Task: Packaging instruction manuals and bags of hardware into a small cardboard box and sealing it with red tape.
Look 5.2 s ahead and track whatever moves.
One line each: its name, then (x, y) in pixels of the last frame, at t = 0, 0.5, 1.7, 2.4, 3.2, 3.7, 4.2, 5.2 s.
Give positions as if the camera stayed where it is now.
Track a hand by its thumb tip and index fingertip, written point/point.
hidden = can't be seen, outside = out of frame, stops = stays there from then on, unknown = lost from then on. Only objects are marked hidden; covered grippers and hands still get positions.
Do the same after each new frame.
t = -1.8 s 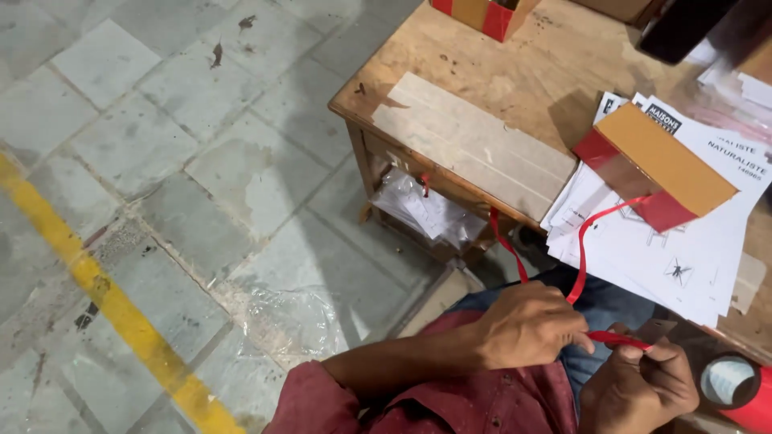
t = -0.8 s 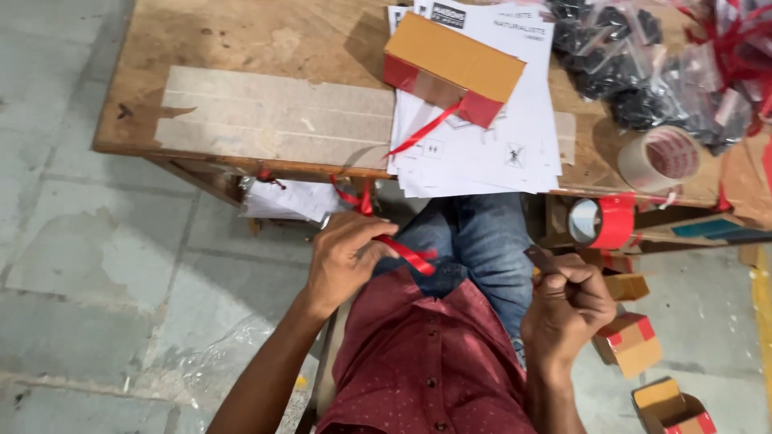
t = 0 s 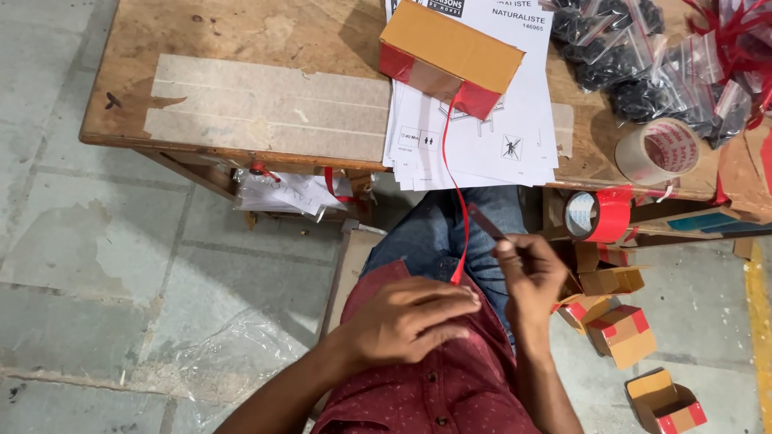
small cardboard box with red tape: (450, 58) (450, 58) (452, 71) (476, 73) (469, 79) (463, 84) (466, 79) (461, 103)
red ribbon piece: (457, 190) (440, 170) (677, 47) (565, 134) (574, 101) (581, 92) (539, 176) (539, 176)
metal cutter blade: (486, 223) (489, 182) hidden (478, 133) stops
red tape roll: (598, 215) (598, 215) (598, 215) (598, 215) (598, 215) (598, 215) (598, 215) (610, 236)
left hand: (467, 340)/(475, 309) (441, 289)/(436, 252) (730, 80)/(716, 77) (479, 160)/(506, 89) (467, 155)/(494, 112) (463, 147)/(488, 112) (459, 139)/(480, 107) (493, 152)/(465, 86)
right hand: (505, 244)/(504, 244) (505, 197)/(509, 188) (467, 140)/(495, 77) (494, 130)/(486, 119) (556, 89)/(538, 99) (577, 83)/(567, 88) unknown

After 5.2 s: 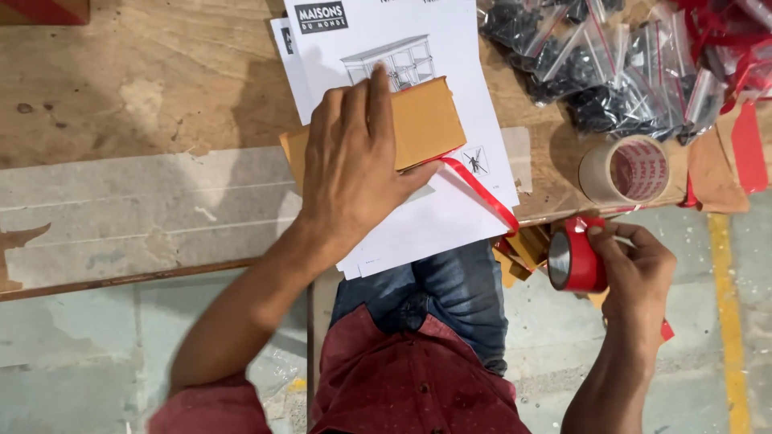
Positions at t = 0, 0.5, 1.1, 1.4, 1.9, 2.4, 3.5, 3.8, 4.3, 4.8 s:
small cardboard box with red tape: (376, 136) (392, 166) (400, 163) (397, 163) (394, 162) (401, 162) (398, 124) (391, 125) (397, 127) (392, 135)
red ribbon piece: (485, 195) (485, 195) (485, 195) (485, 195) (485, 195) (485, 195) (485, 195) (469, 137) (475, 125) (539, 157)
red tape roll: (578, 257) (492, 274) (488, 229) (487, 214) (480, 209) (446, 207) (464, 49) (459, 40) (465, 41) (464, 71)
left hand: (435, 169)/(386, 79) (439, 169)/(411, 129) (430, 154)/(426, 129) (438, 164)/(433, 145) (438, 162)/(433, 142) (435, 164)/(430, 147) (447, 157)/(410, 87) (442, 156)/(403, 79) (472, 161)/(398, 33) (477, 137)/outside
right hand: (598, 231)/(599, 227) (542, 277)/(544, 265) (519, 194)/(515, 189) (512, 134)/(505, 136) (496, 122)/(499, 133) (508, 108)/(500, 80) (457, 181)/(487, 94) (493, 138)/(483, 118) (483, 109)/(484, 105) (485, 116)/(476, 110)

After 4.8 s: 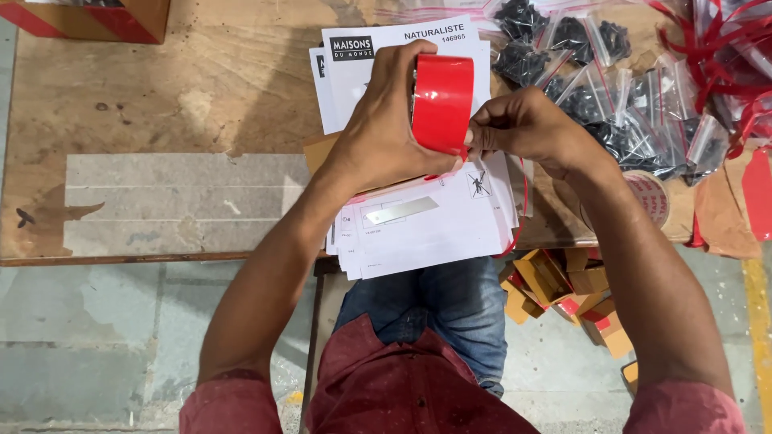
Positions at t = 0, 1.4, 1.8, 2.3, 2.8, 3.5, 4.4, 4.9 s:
small cardboard box with red tape: (384, 157) (375, 152) (369, 153) (364, 150) (363, 152) (374, 150) (380, 151) (398, 154)
red ribbon piece: (523, 181) (512, 175) (506, 188) (507, 184) (500, 172) (509, 174) (420, 229) (420, 229)
red tape roll: (443, 102) (459, 159) (461, 154) (457, 159) (446, 175) (441, 215) (446, 215) (461, 199)
left hand: (461, 160)/(428, 41) (436, 219)/(434, 107) (412, 182)/(433, 108) (453, 223)/(445, 105) (434, 232)/(433, 130) (434, 259)/(442, 160) (401, 186)/(391, 102) (403, 189)/(382, 129)
right hand: (473, 143)/(465, 137) (487, 148)/(465, 137) (475, 148)/(462, 136) (475, 150)/(457, 131) (468, 146)/(454, 141) (457, 144)/(455, 147) (460, 155)/(423, 115) (446, 212)/(458, 154)

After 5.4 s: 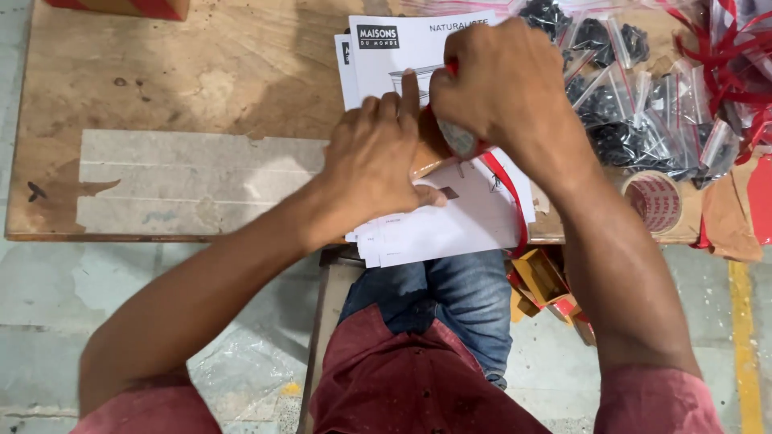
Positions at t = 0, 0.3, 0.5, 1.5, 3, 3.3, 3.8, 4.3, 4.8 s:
small cardboard box with red tape: (413, 147) (402, 142) (413, 131) (400, 124) (399, 109) (401, 108) (399, 108) (406, 99) (406, 99)
metal cutter blade: (446, 194) (446, 194) (446, 194) (446, 194) (470, 121) (489, 125) (517, 132) (528, 156) (530, 154)
red tape roll: (464, 121) (464, 132) (484, 162) (465, 171) (466, 172) (469, 171) (469, 174) (482, 192) (484, 195)
left hand: (443, 191)/(400, 99) (440, 176)/(396, 157) (428, 170)/(402, 147) (429, 156)/(460, 91) (484, 195)/(407, 89) (486, 198)/(409, 90) (483, 207)/(410, 95) (495, 233)/(433, 127) (497, 239)/(439, 132)
right hand: (449, 73)/(455, 59) (456, 94)/(475, 43) (475, 135)/(490, 83) (421, 213)/(445, 147) (503, 129)/(485, 118) (487, 136)/(475, 125) (554, 134)/(541, 133) (548, 159)/(553, 140) (502, 173)/(495, 155)

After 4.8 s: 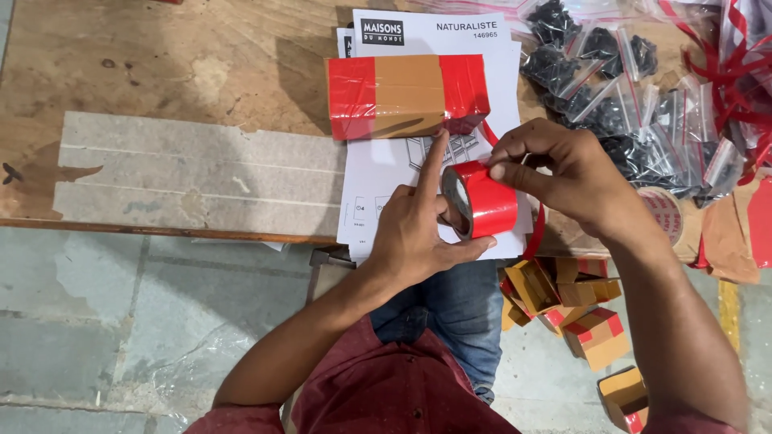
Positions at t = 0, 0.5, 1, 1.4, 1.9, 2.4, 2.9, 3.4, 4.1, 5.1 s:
small cardboard box with red tape: (408, 95) (409, 101) (428, 117) (444, 120) stops
red tape roll: (479, 199) (504, 213) (515, 217) (486, 243) (474, 213) (483, 213) (479, 214) (469, 216) (488, 221) (504, 227)
left hand: (489, 243)/(437, 132) (382, 151)/(322, 45) (417, 200)/(379, 145) (462, 245)/(415, 160) (456, 204)/(443, 203) (398, 90)/(398, 96) (391, 109)/(390, 117) (394, 124)/(391, 135) (434, 219)/(380, 118) (452, 225)/(420, 134)
right hand: (498, 178)/(492, 159) (552, 195)/(538, 177) (571, 209)/(558, 192) (538, 232)/(512, 208) (491, 242)/(485, 189) (478, 216)/(489, 170) (462, 215)/(469, 181) (454, 224)/(460, 193) (489, 237)/(498, 201) (503, 248)/(509, 206)

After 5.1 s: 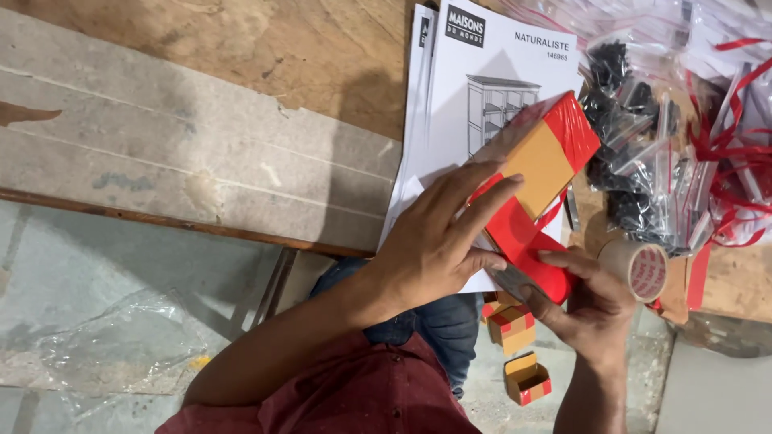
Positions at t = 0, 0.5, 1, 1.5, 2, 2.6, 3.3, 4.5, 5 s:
small cardboard box with red tape: (531, 169) (538, 173) (544, 169) (543, 164) (538, 155) (525, 127) (569, 132) (544, 140) (544, 137)
metal cutter blade: (572, 207) (572, 207) (572, 207) (572, 207) (572, 207) (568, 200) (570, 245) (555, 219) (543, 232)
red tape roll: (533, 272) (547, 273) (531, 264) (532, 264) (529, 257) (507, 233) (507, 233) (512, 247) (518, 243)
left hand: (504, 274)/(518, 181) (509, 271)/(498, 177) (498, 251)/(464, 136) (493, 233)/(461, 119) (474, 229)/(521, 186) (450, 194)/(506, 178) (508, 229)/(491, 169) (534, 266)/(470, 168) (539, 272)/(471, 166)
right hand: (529, 294)/(547, 256) (534, 299)/(550, 251) (528, 290)/(542, 228) (524, 289)/(539, 225) (524, 286)/(530, 222) (563, 244)/(584, 206) (577, 255)/(581, 237) (600, 234)/(606, 219) (580, 242)/(574, 212)

